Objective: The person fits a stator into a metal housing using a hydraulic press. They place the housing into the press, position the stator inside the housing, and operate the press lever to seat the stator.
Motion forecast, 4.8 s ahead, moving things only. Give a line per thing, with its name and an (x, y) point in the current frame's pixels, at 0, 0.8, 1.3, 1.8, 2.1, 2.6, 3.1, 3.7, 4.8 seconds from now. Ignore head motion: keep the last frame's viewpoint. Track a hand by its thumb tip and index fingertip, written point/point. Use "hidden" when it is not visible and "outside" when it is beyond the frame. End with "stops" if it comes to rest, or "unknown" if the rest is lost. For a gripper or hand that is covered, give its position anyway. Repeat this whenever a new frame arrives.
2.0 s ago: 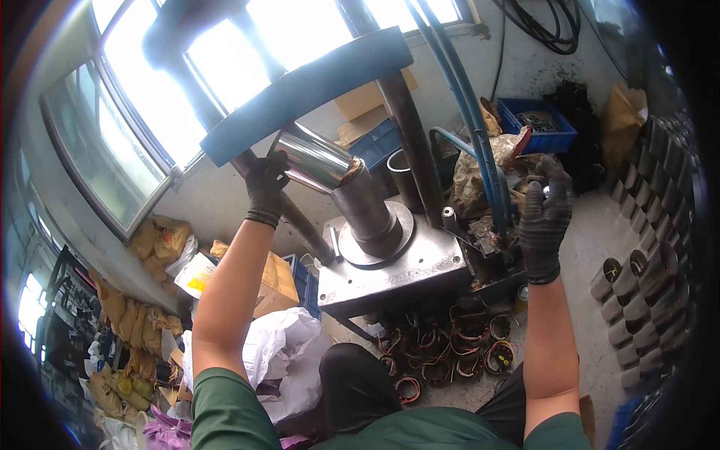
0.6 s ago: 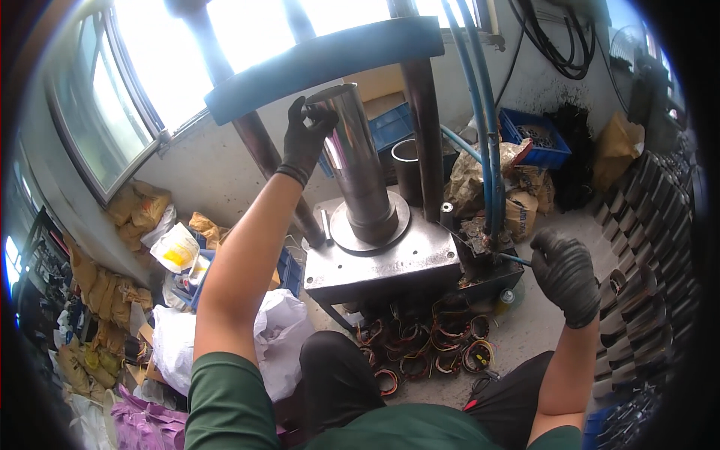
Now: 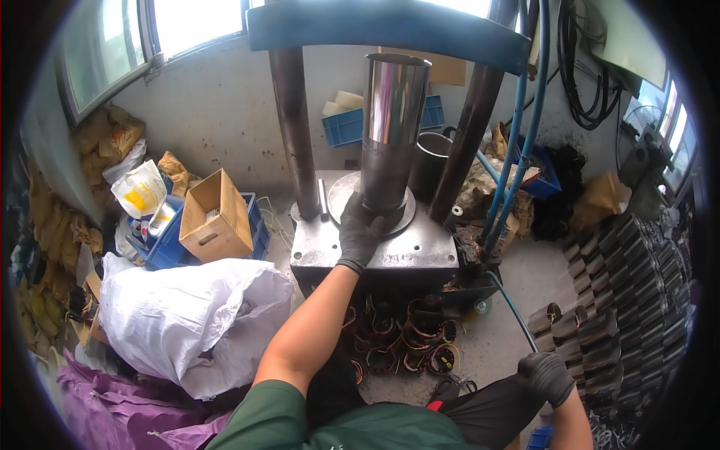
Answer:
blue press lever: (514, 312) (514, 308) (512, 307) (512, 309) (520, 281) (508, 292) (510, 301) (511, 307) (511, 299)
right hand: (518, 376)/(525, 372) (524, 364)/(526, 360) (528, 368)/(527, 362) (527, 369)/(524, 364) (560, 273)/(562, 253) (535, 337)/(529, 322) (530, 353)/(529, 349) (522, 365)/(525, 361) (532, 351)/(527, 340)

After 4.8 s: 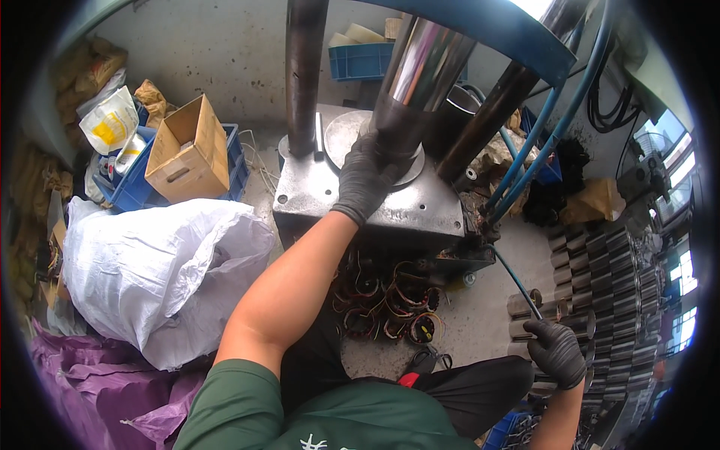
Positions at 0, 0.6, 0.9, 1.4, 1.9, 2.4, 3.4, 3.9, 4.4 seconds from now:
left hand: (395, 166)/(381, 133) (406, 164)/(393, 136) (406, 164)/(392, 139) (404, 163)/(393, 137) (405, 154)/(391, 132) (404, 169)/(386, 129) (401, 160)/(386, 133) (406, 164)/(387, 127) (399, 146)/(396, 136)
right hand: (532, 344)/(528, 331) (530, 350)/(524, 341) (531, 349)/(525, 338) (532, 344)/(527, 335) (533, 344)/(528, 334) (538, 340)/(532, 329) (532, 342)/(526, 331) (537, 344)/(528, 335) (546, 325)/(540, 318)

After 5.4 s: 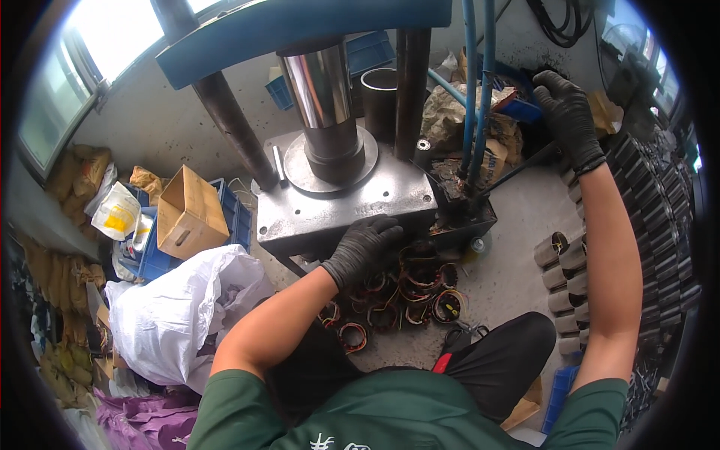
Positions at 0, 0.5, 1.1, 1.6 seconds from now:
left hand: (394, 257)/(400, 229) (383, 227)/(377, 200) (412, 200)/(401, 176) (414, 184)/(405, 169)

